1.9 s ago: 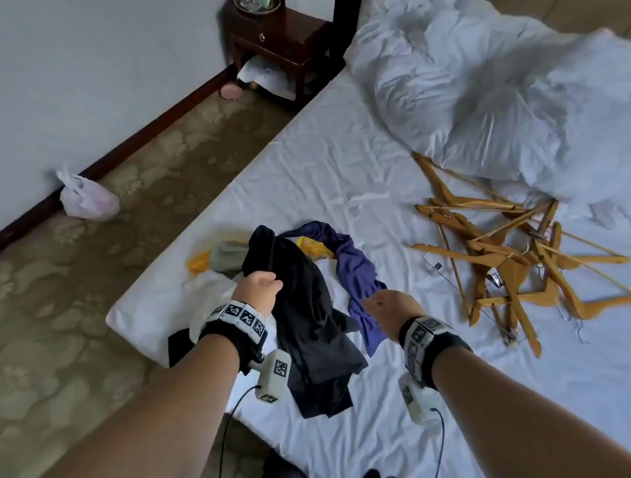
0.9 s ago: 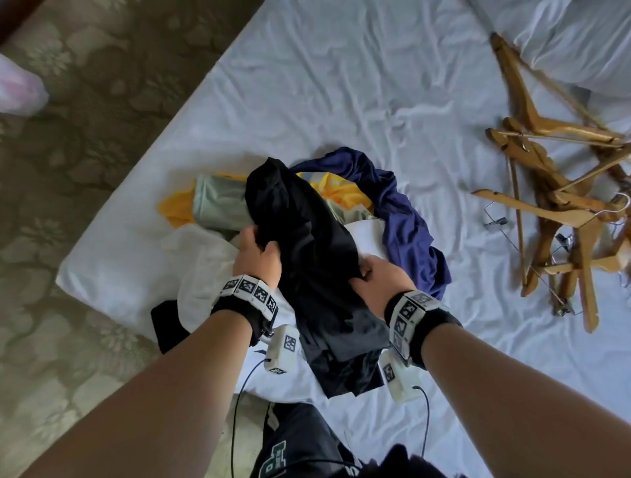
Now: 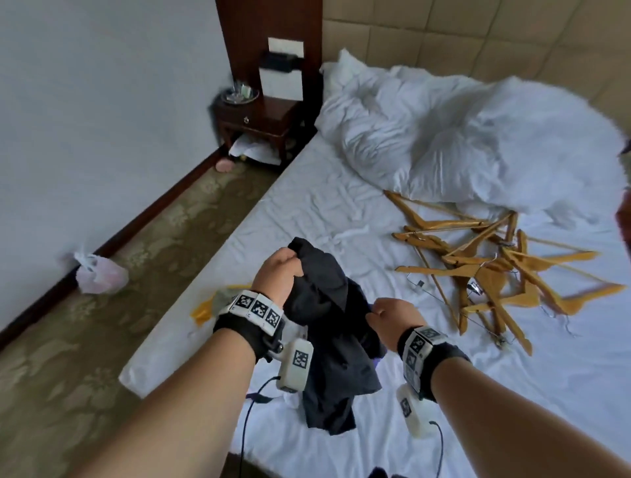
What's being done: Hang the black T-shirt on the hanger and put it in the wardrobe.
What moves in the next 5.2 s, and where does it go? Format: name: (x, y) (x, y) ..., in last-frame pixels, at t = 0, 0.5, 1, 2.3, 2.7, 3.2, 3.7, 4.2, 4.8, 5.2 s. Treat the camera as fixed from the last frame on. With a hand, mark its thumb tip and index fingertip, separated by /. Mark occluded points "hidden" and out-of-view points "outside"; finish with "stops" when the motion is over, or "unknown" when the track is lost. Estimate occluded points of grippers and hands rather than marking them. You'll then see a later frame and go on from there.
black T-shirt: (333, 330) (525, 361) (557, 475) (461, 408) (468, 429) (524, 432) (592, 408) (610, 453) (574, 426) (588, 447)
left hand: (304, 269)/(297, 269) (616, 349)/(625, 336) (594, 407)/outside (437, 334)/(457, 339) (460, 386)/(452, 380) (578, 408)/(584, 406) outside outside outside/(624, 353) (589, 354)/(567, 346)
right hand: (372, 315)/(373, 321) (610, 406)/(611, 418) (621, 477)/(606, 411) (536, 448)/(526, 444) (534, 429)/(519, 423) outside/(616, 382) outside outside outside outside

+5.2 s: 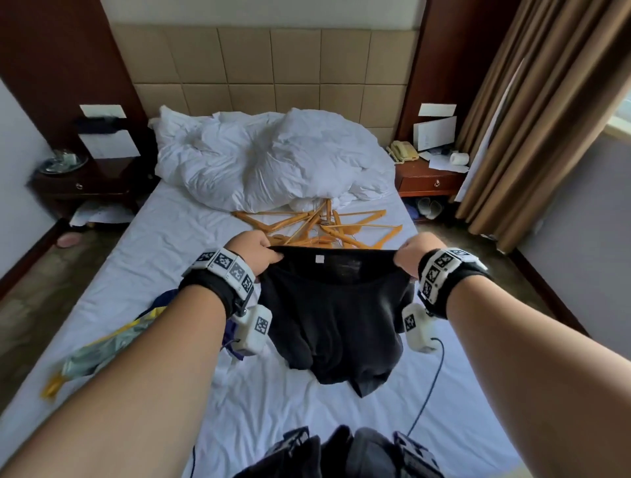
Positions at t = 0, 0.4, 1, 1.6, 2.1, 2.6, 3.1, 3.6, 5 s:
black T-shirt: (335, 315) (321, 332) (309, 323) (285, 303) (294, 298) (319, 307) (326, 306) (325, 310) (294, 282)
wooden hanger with metal clips: (309, 249) (309, 249) (309, 249) (309, 249) (309, 249) (309, 249) (309, 249) (315, 251) (336, 145)
left hand: (284, 255)/(271, 255) (270, 290)/(267, 293) (253, 289)/(249, 295) (249, 258)/(250, 265) (258, 255)/(260, 260) (289, 268)/(286, 277) (301, 270)/(296, 281) (296, 271)/(291, 284) (293, 218)/(287, 221)
right hand: (399, 260)/(401, 262) (370, 305)/(361, 302) (368, 270)/(364, 275) (325, 260)/(331, 267) (336, 251)/(337, 255) (343, 283)/(346, 285) (340, 273)/(345, 268) (328, 277)/(332, 279) (331, 197)/(330, 198)

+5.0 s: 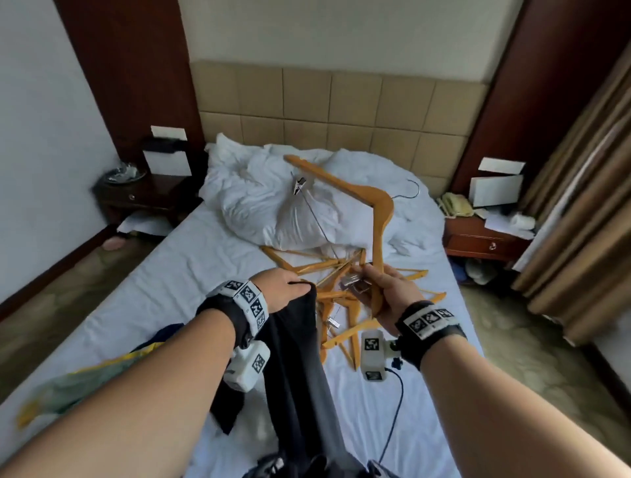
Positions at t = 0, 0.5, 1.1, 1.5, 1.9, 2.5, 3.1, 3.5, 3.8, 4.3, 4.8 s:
black T-shirt: (296, 370) (304, 377) (357, 389) (415, 360) (410, 354) (340, 358) (309, 365) (309, 359) (293, 387) (282, 387) (271, 385)
wooden hanger with metal clips: (379, 201) (497, 201) (585, 263) (574, 220) (515, 212) (465, 185) (403, 204) (373, 205) (345, 240) (354, 257) (348, 269)
left hand: (310, 286)/(303, 285) (331, 237)/(331, 247) (382, 248)/(371, 266) (428, 226)/(401, 247) (411, 224)/(403, 228) (350, 229)/(356, 235) (307, 251)/(323, 240) (305, 245)/(310, 237) (316, 260)/(322, 252) (280, 265)/(289, 257) (232, 298)/(253, 275)
right hand: (361, 268)/(359, 268) (363, 256)/(367, 257) (421, 280)/(417, 283) (453, 258)/(448, 259) (421, 266)/(409, 268) (369, 266)/(368, 269) (325, 299)/(336, 307) (328, 308)/(333, 309) (327, 279)/(329, 279) (372, 231)/(337, 254) (344, 255)/(340, 264)

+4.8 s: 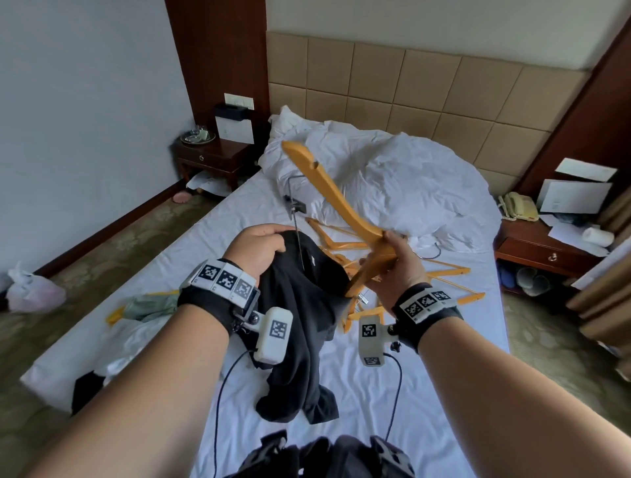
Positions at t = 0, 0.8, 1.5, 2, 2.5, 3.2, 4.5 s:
black T-shirt: (301, 325) (305, 345) (309, 347) (320, 343) (324, 343) (330, 345) (330, 334)
wooden hanger with metal clips: (383, 248) (378, 279) (385, 286) (391, 281) (396, 279) (389, 284) (363, 272)
left hand: (280, 252)/(299, 236) (276, 261)/(285, 255) (283, 270)/(288, 261) (279, 255)/(282, 255) (284, 236)/(296, 246) (289, 263)/(288, 265) (339, 284)/(340, 273)
right hand: (380, 233)/(376, 241) (375, 267)/(377, 271) (383, 273)/(390, 279) (392, 266)/(401, 276) (394, 264)/(407, 274) (390, 269)/(408, 272) (387, 260)/(399, 262)

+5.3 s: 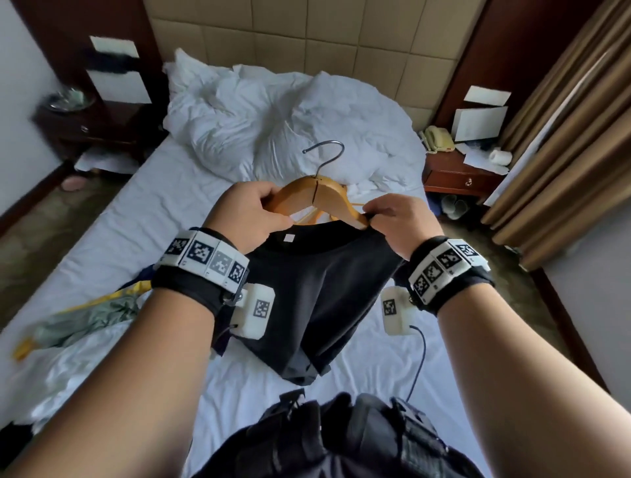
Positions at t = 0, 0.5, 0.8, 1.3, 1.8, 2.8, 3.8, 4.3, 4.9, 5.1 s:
black T-shirt: (311, 296) (326, 251) (337, 235) (322, 276) (260, 292) (253, 275) (288, 263) (308, 263) (324, 267) (325, 259)
wooden hanger with metal clips: (317, 191) (311, 57) (306, 65) (303, 142) (247, 133) (251, 130) (283, 103) (291, 101) (346, 103) (379, 85)
left hand: (291, 221)/(292, 206) (294, 105)/(282, 89) (292, 114)/(275, 101) (284, 178)/(275, 166) (123, 159)/(162, 185) (209, 179)/(196, 168) (240, 149)/(226, 139) (247, 148)/(234, 137) (252, 126)/(266, 153) (214, 140)/(225, 179)
right hand: (374, 219)/(359, 210) (407, 101)/(399, 84) (441, 74)/(429, 53) (338, 186)/(357, 188) (288, 170)/(303, 178) (282, 152)/(298, 162) (399, 218)/(411, 188) (452, 191)/(444, 178) (374, 151)/(401, 163) (396, 142)/(418, 158)

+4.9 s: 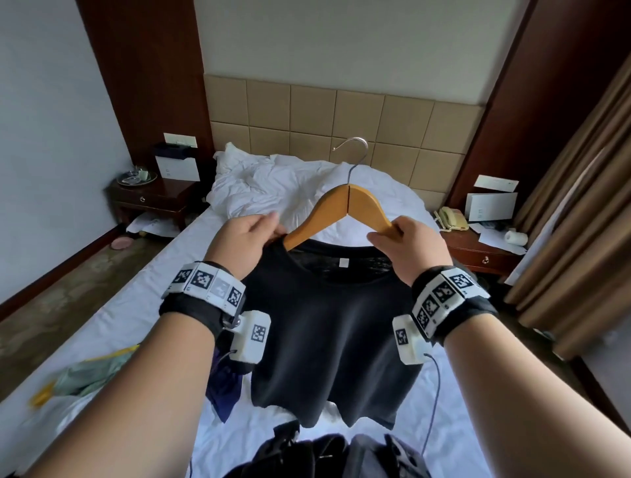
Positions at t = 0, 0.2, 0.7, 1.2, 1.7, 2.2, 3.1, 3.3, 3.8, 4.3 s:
black T-shirt: (325, 330) (327, 323) (323, 306) (338, 310) (316, 317) (299, 353) outside outside hidden hidden
wooden hanger with metal clips: (349, 198) (374, 187) (403, 164) (388, 170) (355, 188) (334, 205) outside outside hidden hidden
left hand: (276, 213)/(285, 232) (247, 221)/(251, 250) (231, 191)/(247, 223) (295, 218)/(275, 197) (299, 223)/(286, 223) (280, 243)/(268, 241) outside outside unknown
right hand: (372, 234)/(394, 245) (389, 228)/(408, 241) (410, 209)/(428, 228) (398, 215)/(417, 227) (371, 230)/(394, 240) (352, 249)/(369, 250) (32, 417)/(93, 392) outside outside unknown

